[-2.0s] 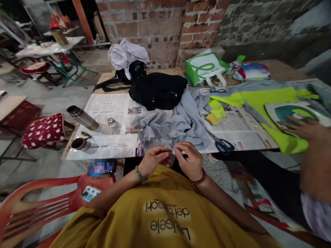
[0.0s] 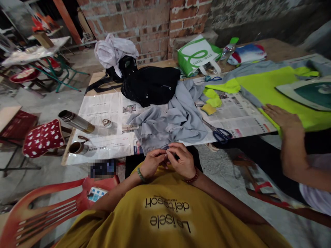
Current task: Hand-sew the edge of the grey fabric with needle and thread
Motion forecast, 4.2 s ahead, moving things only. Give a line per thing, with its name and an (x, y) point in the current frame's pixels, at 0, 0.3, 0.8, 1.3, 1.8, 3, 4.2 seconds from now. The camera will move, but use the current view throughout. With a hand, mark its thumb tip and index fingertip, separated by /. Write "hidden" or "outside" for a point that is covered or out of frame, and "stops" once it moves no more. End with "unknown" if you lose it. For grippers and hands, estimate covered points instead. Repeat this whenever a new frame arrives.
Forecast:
sewing needle with thread: (167, 149) (167, 150) (167, 150) (167, 149) (169, 149) (170, 143) (153, 135)
left hand: (168, 155)/(169, 155) (169, 155)/(169, 156) (169, 155)/(169, 156) (169, 155)/(169, 155) (169, 152)/(168, 152) (173, 149)/(172, 149) (157, 139)/(157, 137)
right hand: (169, 152)/(167, 152) (169, 152)/(167, 153) (169, 152)/(168, 153) (169, 151)/(168, 152) (172, 148)/(171, 149) (173, 147)/(173, 147) (157, 137)/(156, 139)

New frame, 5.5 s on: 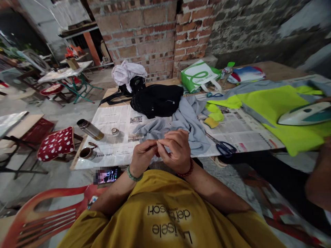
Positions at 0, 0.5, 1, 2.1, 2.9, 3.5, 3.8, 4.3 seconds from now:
sewing needle with thread: (157, 142) (158, 142) (162, 145) (164, 147) (160, 145) (172, 150) (174, 150) (162, 140)
left hand: (160, 145)/(162, 146) (158, 145)/(162, 147) (164, 150)/(166, 149) (161, 147)/(165, 148) (155, 140)/(157, 142) (171, 147)/(169, 149) (171, 149)/(170, 150) (161, 140)/(160, 141)
right hand: (160, 142)/(160, 143) (161, 141)/(160, 143) (164, 144)/(164, 146) (164, 149)/(165, 152) (168, 149)/(169, 150) (177, 153)/(176, 154) (180, 152)/(179, 153) (186, 152)/(186, 154)

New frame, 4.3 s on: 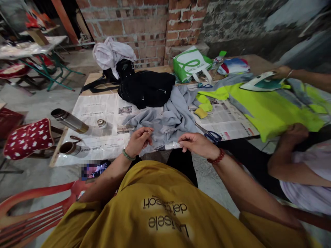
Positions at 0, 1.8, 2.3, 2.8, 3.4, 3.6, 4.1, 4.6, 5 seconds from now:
sewing needle with thread: (154, 132) (142, 129) (136, 104) (119, 126) (143, 131) (144, 132) (147, 135) (151, 138) (148, 140)
left hand: (153, 131)/(153, 132) (143, 127)/(141, 130) (133, 104)/(133, 106) (113, 129)/(113, 126) (147, 130)/(145, 130) (149, 131)/(147, 131) (149, 133)/(148, 134) (150, 139)/(151, 142) (146, 140)/(147, 141)

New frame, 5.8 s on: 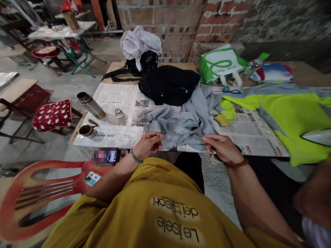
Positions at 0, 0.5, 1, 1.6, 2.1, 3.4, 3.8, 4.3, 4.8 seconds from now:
sewing needle with thread: (165, 137) (168, 139) (168, 143) (165, 138) (164, 136) (170, 143) stops
left hand: (165, 137)/(164, 138) (169, 138)/(167, 141) (168, 138)/(166, 140) (166, 137)/(164, 139) (165, 136)/(163, 138) (170, 141)/(168, 143) (169, 139)/(166, 142) (171, 141)/(168, 144) (169, 143)/(167, 145)
right hand: (202, 138)/(202, 139) (182, 144)/(183, 124) (169, 145)/(170, 147) (185, 140)/(186, 141) (203, 141)/(204, 143) (172, 147)/(173, 148) (178, 145)/(179, 146) (180, 155)/(178, 134) (169, 152)/(166, 143)

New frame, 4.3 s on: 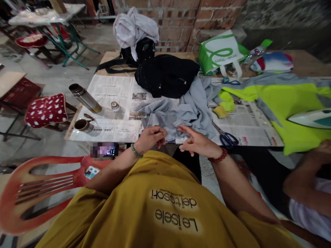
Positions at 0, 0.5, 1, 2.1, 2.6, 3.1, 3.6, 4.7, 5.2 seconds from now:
sewing needle with thread: (167, 134) (167, 135) (167, 136) (166, 135) (167, 136) (167, 138) (170, 141) stops
left hand: (169, 133)/(166, 136) (168, 135)/(166, 137) (167, 133)/(165, 136) (168, 135)/(165, 137) (168, 136)/(166, 138) (167, 135)/(165, 137) (169, 140)/(167, 141) (166, 148)/(168, 145) (167, 145)/(165, 146)
right hand: (179, 147)/(176, 126) (168, 144)/(164, 135) (173, 139)/(173, 139) (182, 146)/(181, 130) (165, 145)/(162, 135) (171, 141)/(172, 142) (172, 139)/(172, 139) (172, 140)/(173, 140) (171, 141)/(172, 142)

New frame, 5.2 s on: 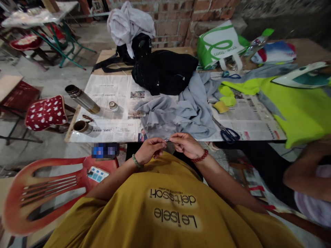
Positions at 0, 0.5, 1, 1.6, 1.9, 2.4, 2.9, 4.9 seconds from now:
sewing needle with thread: (168, 141) (168, 141) (167, 140) (165, 141) (163, 144) (163, 145) (162, 144) (173, 146)
left hand: (166, 144)/(165, 144) (165, 144)/(165, 144) (162, 145)/(165, 144) (163, 143)/(161, 144) (162, 145)/(161, 147) (162, 147)/(162, 148) (159, 143)/(159, 143) (177, 180)/(162, 179)
right hand: (170, 139)/(171, 140) (170, 140)/(171, 140) (170, 140)/(171, 141) (172, 144)/(169, 139) (168, 145)/(164, 131) (166, 146)/(165, 147) (167, 147)/(166, 150) (174, 145)/(174, 147)

